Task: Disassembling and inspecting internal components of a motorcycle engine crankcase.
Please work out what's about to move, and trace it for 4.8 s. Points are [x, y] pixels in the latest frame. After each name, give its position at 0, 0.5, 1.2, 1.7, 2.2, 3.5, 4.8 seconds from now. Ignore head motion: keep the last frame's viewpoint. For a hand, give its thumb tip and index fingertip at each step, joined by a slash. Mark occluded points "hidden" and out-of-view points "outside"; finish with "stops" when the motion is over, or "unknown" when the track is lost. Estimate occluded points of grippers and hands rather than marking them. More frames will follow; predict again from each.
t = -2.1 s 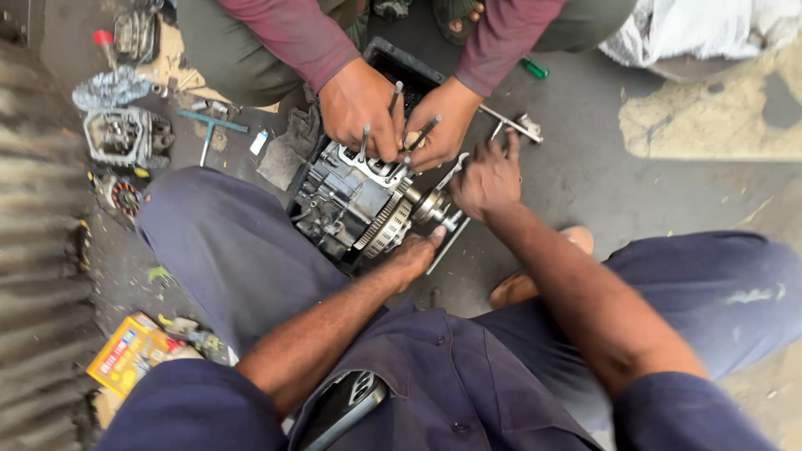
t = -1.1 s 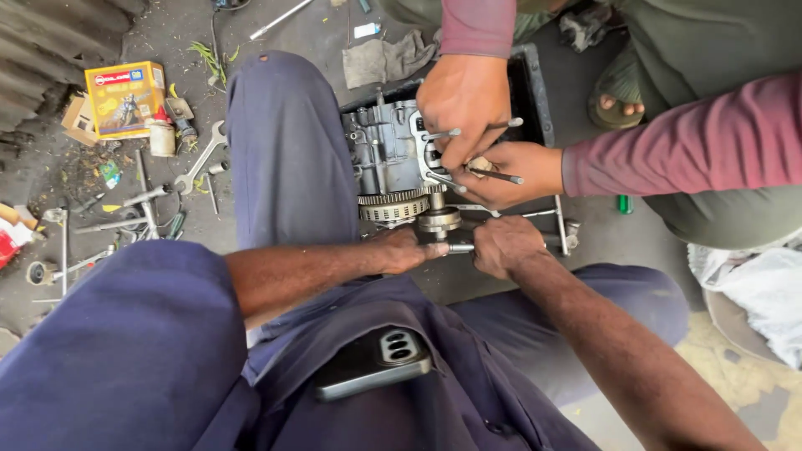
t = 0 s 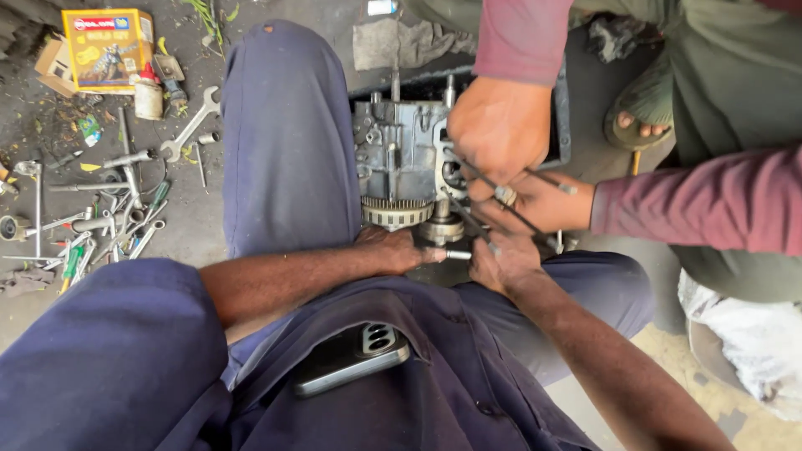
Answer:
motorcycle engine crankcase: [406, 165] [406, 165] [460, 190] [475, 182] [501, 203] [513, 192] [437, 208]
sliding T-bar socket wrench: [461, 256] [495, 250] [549, 297] [502, 298] [504, 308] [474, 294] [408, 267]
left hand: [444, 260]/[428, 239] [462, 255]/[420, 255] [523, 298]/[524, 294] [533, 287]/[536, 287] [498, 283]/[534, 284] [528, 287]/[573, 284] [517, 304]/[544, 321]
right hand: [473, 269]/[479, 252] [472, 261]/[487, 253] [512, 299]/[523, 293] [470, 291]/[484, 287] [473, 303]/[487, 297] [439, 286]/[435, 285] [449, 307]/[415, 299]

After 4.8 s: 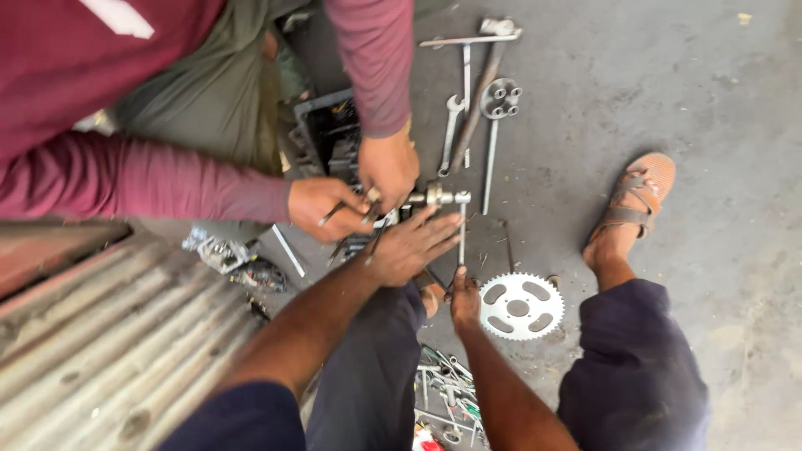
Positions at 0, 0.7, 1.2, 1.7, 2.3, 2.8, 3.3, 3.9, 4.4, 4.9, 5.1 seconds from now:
motorcycle engine crankcase: [391, 223] [395, 225] [396, 231] [398, 229] [393, 235] [373, 243] [328, 278] [298, 314] [327, 261] [326, 257] [330, 245]
sliding T-bar socket wrench: [462, 238] [457, 242] [462, 250] [465, 248] [464, 253] [440, 252] [421, 259] [408, 284] stops
left hand: [426, 261]/[458, 233] [427, 263]/[451, 231] [436, 271]/[455, 236] [438, 269]/[441, 247] [435, 262]/[439, 250] [404, 286]/[415, 271] [363, 318]/[374, 299] [289, 317]/[287, 309] [294, 305]/[269, 283] [272, 282]/[269, 267] [273, 280]/[271, 267]
right hand: [464, 266]/[450, 289] [458, 268]/[453, 292] [464, 283]/[458, 315] [468, 283]/[464, 319] [459, 288]/[452, 328] [417, 218]/[419, 220] [455, 207]/[449, 209] [396, 207]/[375, 180] [379, 226]/[380, 197] [375, 243]/[382, 195] [384, 185]/[396, 185]

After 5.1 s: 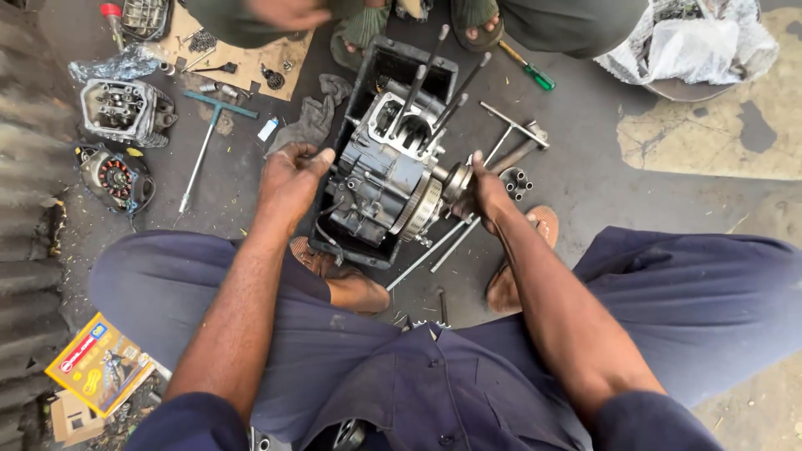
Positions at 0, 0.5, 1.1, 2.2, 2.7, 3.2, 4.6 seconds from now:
motorcycle engine crankcase: [388, 175] [399, 173] [415, 163] [428, 200] [438, 199] [410, 218] [416, 180]
left hand: [332, 157]/[315, 152] [370, 163]/[339, 135] [429, 215]/[335, 152] [448, 117]/[401, 78] [451, 85]/[410, 77] [415, 105]/[401, 95] [337, 160]/[336, 154]
right hand: [480, 153]/[460, 172] [473, 159]/[458, 171] [467, 142]/[455, 154] [513, 154]/[498, 153] [515, 147]/[506, 157] [454, 178]/[443, 203] [490, 152]/[476, 148]

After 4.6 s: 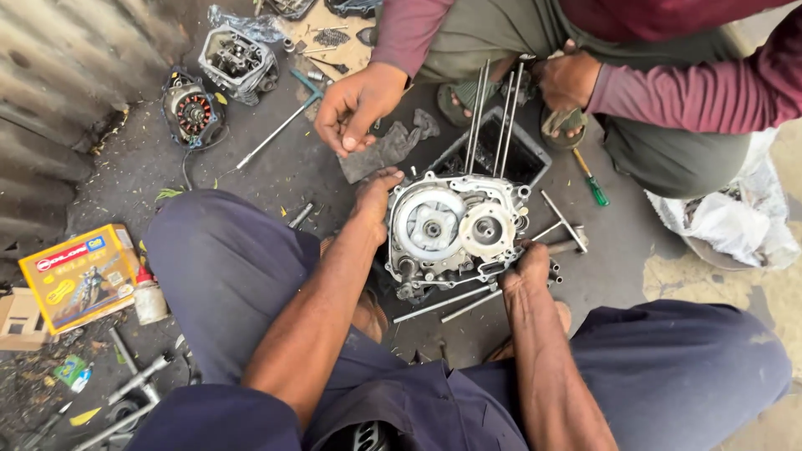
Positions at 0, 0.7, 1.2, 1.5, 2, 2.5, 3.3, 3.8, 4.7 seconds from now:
motorcycle engine crankcase: [451, 229] [444, 231] [446, 223] [455, 221] [454, 219] [460, 218] [452, 212] [429, 240] [461, 228]
green-handled screwdriver: [590, 178] [590, 178] [590, 178] [590, 178] [590, 178] [590, 178] [590, 178] [577, 173] [628, 234]
left hand: [400, 175]/[399, 170] [391, 176]/[397, 184] [401, 163]/[385, 163] [418, 149]/[378, 134] [414, 197]/[447, 144] [417, 213]/[426, 163] [437, 288]/[452, 241] [396, 329]/[414, 279] [465, 325]/[450, 263]
right hand: [520, 240]/[509, 231] [512, 239]/[498, 221] [511, 219]/[549, 223] [446, 251]/[534, 201] [488, 251]/[481, 229] [480, 246]/[476, 233] [527, 234]/[517, 204] [589, 194]/[588, 184] [618, 244]/[619, 247]

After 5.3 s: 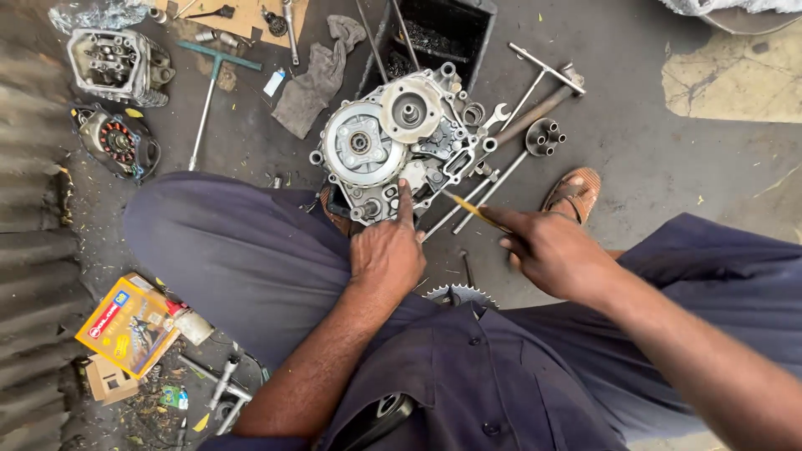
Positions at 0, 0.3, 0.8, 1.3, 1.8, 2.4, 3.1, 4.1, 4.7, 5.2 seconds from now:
motorcycle engine crankcase: [395, 144] [409, 144] [406, 151] [408, 140] [420, 135] [420, 135] [419, 134] [413, 140] [418, 145] [419, 148]
green-handled screwdriver: [489, 219] [487, 210] [472, 238] [472, 252] [423, 213] [401, 242] [413, 228] [409, 239] [387, 254] [459, 244]
left hand: [421, 237]/[394, 182] [419, 229]/[411, 184] [406, 229]/[411, 194] [414, 217]/[410, 211] [426, 269]/[394, 214] [394, 271]/[391, 248] [407, 249]/[404, 230] [405, 262]/[407, 243] [372, 279]/[372, 251] [449, 244]/[440, 232]
right hand: [508, 246]/[482, 206] [508, 233]/[483, 204] [475, 263]/[467, 229] [472, 244]/[454, 248] [419, 228]/[407, 228] [437, 239]/[433, 231] [450, 183]/[449, 157] [454, 167]/[447, 152] [454, 175]/[456, 165] [462, 263]/[445, 206]

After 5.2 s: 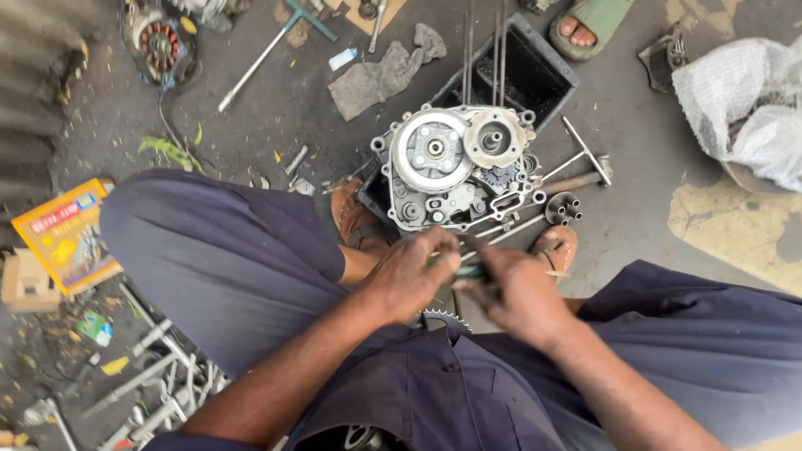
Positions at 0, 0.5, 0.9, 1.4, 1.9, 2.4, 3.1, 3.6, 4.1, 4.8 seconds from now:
motorcycle engine crankcase: [456, 165] [464, 158] [459, 152] [476, 160] [471, 151] [461, 144] [460, 153] [458, 153] [450, 157] [436, 160]
green-handled screwdriver: [459, 271] [566, 199] [616, 198] [574, 204] [553, 210] [547, 228] [534, 207] [479, 231] [545, 213] [532, 232]
left hand: [452, 268]/[444, 253] [439, 247]/[450, 204] [448, 206]/[464, 179] [470, 196]/[471, 182] [471, 204]/[459, 188] [465, 194]/[453, 197] [451, 230]/[443, 197] [441, 227]/[433, 197] [442, 228]/[438, 193] [450, 214]/[435, 215]
right hand: [459, 291]/[460, 230] [569, 191]/[554, 191] [615, 195]/[610, 184] [573, 196]/[580, 192] [552, 202]/[557, 202] [543, 218]/[555, 224] [524, 201]/[528, 199] [464, 230]/[474, 219] [535, 206]/[544, 201] [529, 222]/[530, 223]

